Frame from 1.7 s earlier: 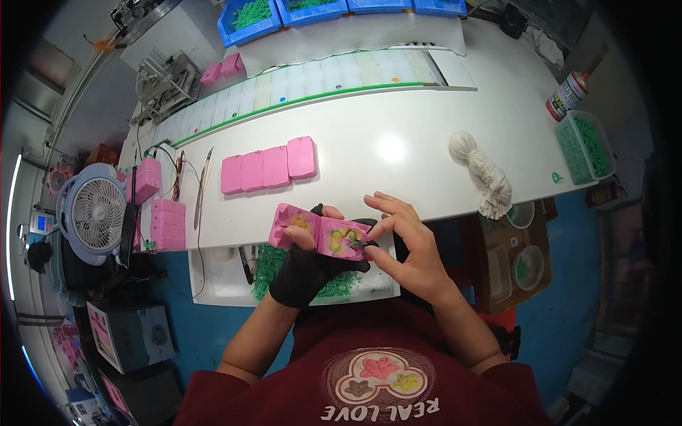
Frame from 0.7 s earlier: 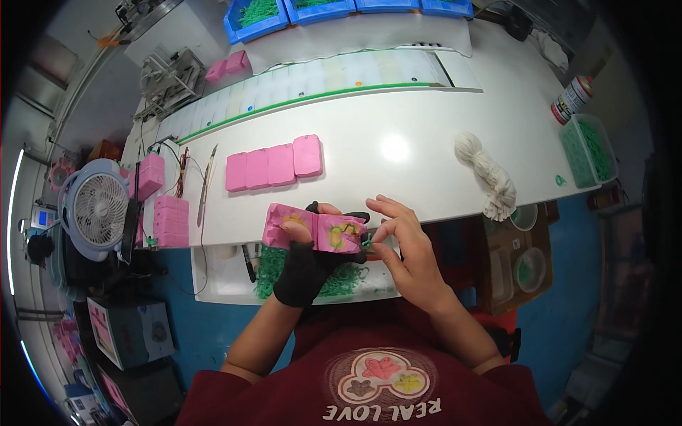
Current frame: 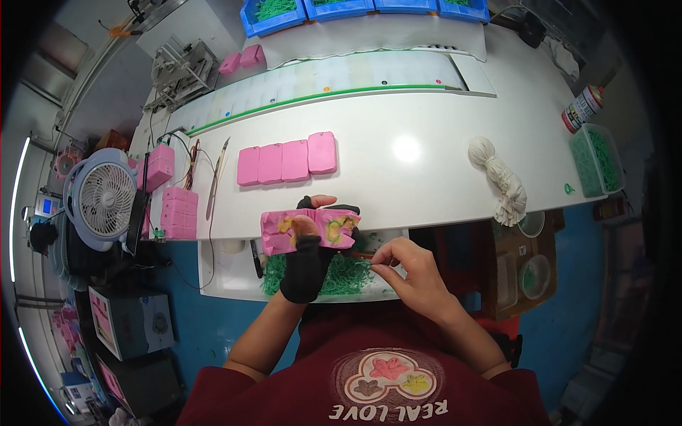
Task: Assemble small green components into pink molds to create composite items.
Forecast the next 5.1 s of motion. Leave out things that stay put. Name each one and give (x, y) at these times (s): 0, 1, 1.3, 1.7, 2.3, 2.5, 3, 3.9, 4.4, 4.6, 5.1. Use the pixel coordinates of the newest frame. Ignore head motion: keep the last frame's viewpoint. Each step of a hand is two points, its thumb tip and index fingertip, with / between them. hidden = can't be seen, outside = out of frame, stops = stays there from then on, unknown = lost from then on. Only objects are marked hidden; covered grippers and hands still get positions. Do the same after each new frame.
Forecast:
pink silicone mold: (309, 230) (321, 234) (326, 237) (336, 241) (349, 245) (351, 246) (347, 246) (318, 232) (315, 233) (322, 235) (335, 240)
left hand: (297, 214)/(328, 200) (307, 213)/(342, 216) (315, 215)/(347, 218) (331, 220)/(361, 231) (348, 232)/(359, 228) (353, 235)/(362, 228) (350, 234)/(362, 228) (309, 213)/(338, 205) (307, 215)/(334, 202) (313, 216)/(341, 206) (332, 223)/(356, 225)
right hand: (377, 268)/(379, 261) (379, 235)/(372, 232) (376, 236)/(370, 233) (388, 229)/(381, 234) (384, 223)/(381, 225) (377, 235)/(381, 226) (384, 231)/(380, 229) (378, 264)/(378, 252) (368, 257)/(371, 253) (374, 230)/(375, 233) (381, 223)/(373, 231)

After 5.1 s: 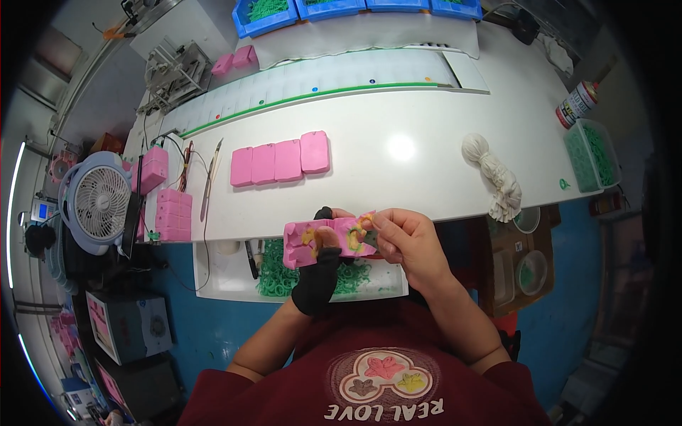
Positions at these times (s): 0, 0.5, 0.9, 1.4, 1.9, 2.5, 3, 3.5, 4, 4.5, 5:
pink silicone mold: (329, 240) (339, 245) (337, 244) (330, 237) (331, 238) (334, 237) (310, 230) (322, 236) (324, 238) (325, 239) (318, 237)
left hand: (326, 223)/(350, 224) (339, 228)/(354, 225) (341, 226)/(356, 227) (329, 216)/(356, 225) (330, 218)/(355, 226) (339, 223)/(353, 225) (300, 211)/(330, 203) (320, 225)/(334, 209) (323, 224)/(336, 210) (327, 224)/(341, 212) (314, 221)/(335, 212)
right hand: (375, 222)/(367, 230) (370, 237)/(362, 215) (377, 237)/(375, 228) (375, 241)/(372, 231) (372, 238)/(372, 226) (375, 235)/(376, 229) (367, 258)/(361, 253) (358, 247)/(356, 237) (360, 250)/(360, 243) (364, 245)/(363, 235) (355, 250)/(351, 235)

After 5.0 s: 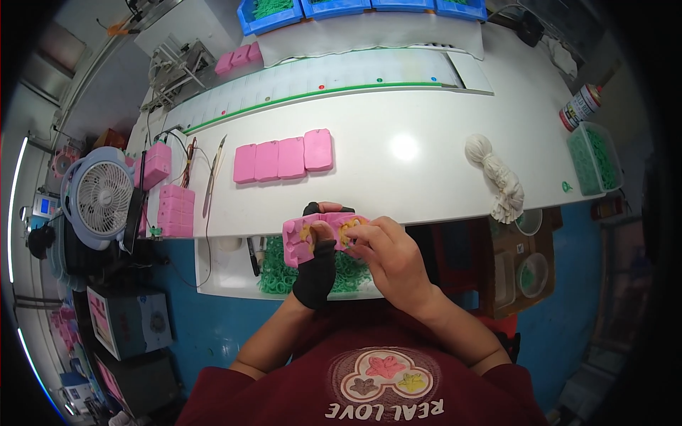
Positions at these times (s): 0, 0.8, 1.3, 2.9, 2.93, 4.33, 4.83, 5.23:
pink silicone mold: (320, 234) (315, 235) (295, 213) (353, 223) (352, 222) (347, 222) stops
left hand: (316, 218)/(338, 210) (306, 218)/(333, 210) (276, 202)/(318, 187) (356, 208)/(354, 195) (356, 209)/(354, 197) (366, 217)/(349, 200) (364, 219)/(348, 199) (364, 219)/(343, 197)
right hand: (357, 248)/(353, 233) (370, 242)/(384, 238) (459, 189)/(465, 175) (382, 206)/(380, 216) (378, 208)/(376, 219) (377, 218)/(373, 218) (375, 221)/(374, 215) (378, 221)/(368, 221)

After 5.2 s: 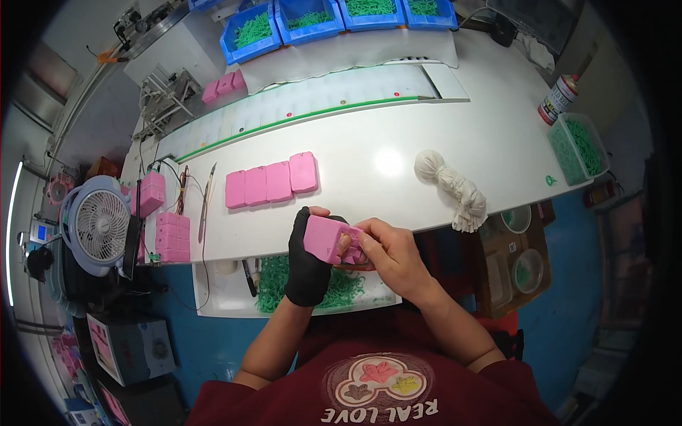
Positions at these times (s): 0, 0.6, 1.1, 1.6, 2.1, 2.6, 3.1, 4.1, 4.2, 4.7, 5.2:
pink silicone mold: (332, 241) (345, 236) (355, 230) (380, 234) (382, 231) (385, 221) (345, 211) (311, 209) (322, 211) (298, 92) (314, 75)
left hand: (350, 234)/(328, 215) (349, 240)/(322, 203) (347, 239)/(322, 206) (353, 284)/(339, 225) (353, 267)/(330, 246) (356, 273)/(340, 239) (346, 253)/(341, 234) (352, 253)/(329, 211) (357, 263)/(343, 213) (318, 138)/(312, 100) (323, 113)/(318, 83)
right hand: (363, 234)/(354, 236) (361, 240)/(355, 230) (357, 243)/(349, 233) (364, 240)/(359, 233) (355, 254)/(357, 229) (363, 250)/(359, 228) (354, 259)/(356, 235) (353, 245)/(355, 228) (357, 237)/(358, 223) (389, 204)/(390, 193) (388, 212)/(388, 204)

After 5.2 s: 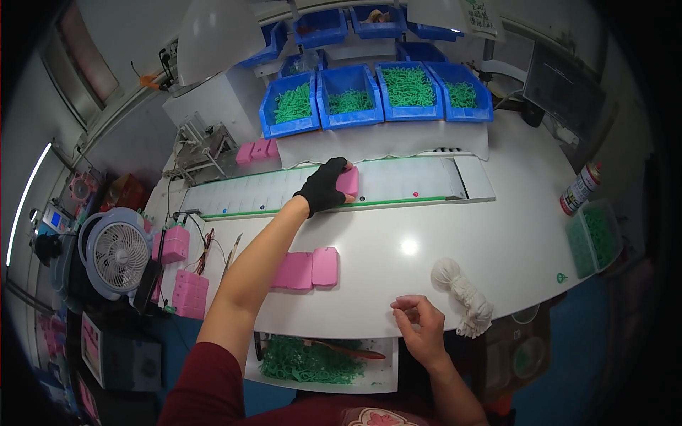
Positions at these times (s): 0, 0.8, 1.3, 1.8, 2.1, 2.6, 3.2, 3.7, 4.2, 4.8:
pink silicone mold: (347, 183) (290, 230) (290, 230) (290, 230) (290, 230) (290, 230) (290, 230) (290, 230) hidden hidden
pink silicone mold: (325, 266) (325, 270) (346, 337) (368, 337) (371, 335) (380, 335) (354, 348) (354, 359) (328, 353) (335, 361)
small green branched piece: hidden hidden hidden hidden hidden hidden (358, 341) (360, 351) (331, 348) (348, 360)
left hand: (351, 201)/(350, 168) (333, 290)/(325, 244) (356, 351)/(349, 302) (367, 352)/(357, 324) (364, 342)/(357, 318) (370, 344)/(361, 319) (368, 363)/(345, 330) (360, 369)/(349, 340) (338, 374)/(320, 336) (319, 369)/(346, 320)
right hand: (399, 312)/(400, 304) (398, 309)/(400, 301) (383, 328)/(373, 327) (376, 335)/(373, 317) (377, 334)/(374, 318) (382, 336)/(385, 314) (376, 340)/(365, 335) (367, 352)/(368, 351) (352, 376)/(352, 371) (362, 353)/(355, 349)

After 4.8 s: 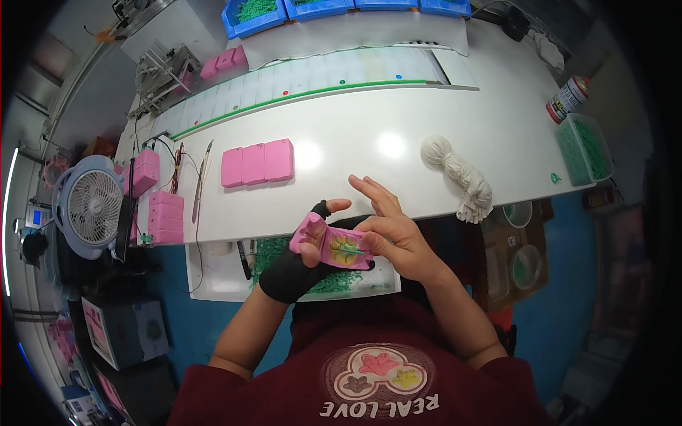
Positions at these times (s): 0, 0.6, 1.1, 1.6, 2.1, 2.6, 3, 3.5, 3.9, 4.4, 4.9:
pink silicone mold: (332, 244) (327, 238) (333, 238) (335, 239) (329, 234) (288, 211) (287, 213) (296, 215) (292, 215) (299, 219) (306, 235)
small green branched piece: (346, 250) (342, 239) (343, 238) (343, 240) (343, 235) (344, 231) (347, 227) (354, 224) (358, 218) stops
left hand: (316, 258)/(338, 206) (320, 261)/(338, 210) (338, 268)/(338, 196) (344, 280)/(339, 194) (351, 269)/(328, 181) (282, 210)/(316, 203) (292, 213)/(316, 205) (298, 205)/(308, 201) (291, 209)/(298, 205) (306, 210)/(306, 217) (317, 225)/(312, 223)
right hand: (362, 240)/(352, 238) (354, 244)/(355, 238) (355, 241)/(356, 240) (351, 241)/(352, 239) (350, 240)/(351, 236) (362, 235)/(361, 227) (364, 233)/(365, 224) (369, 229)/(371, 220) (375, 222)/(374, 215) stops

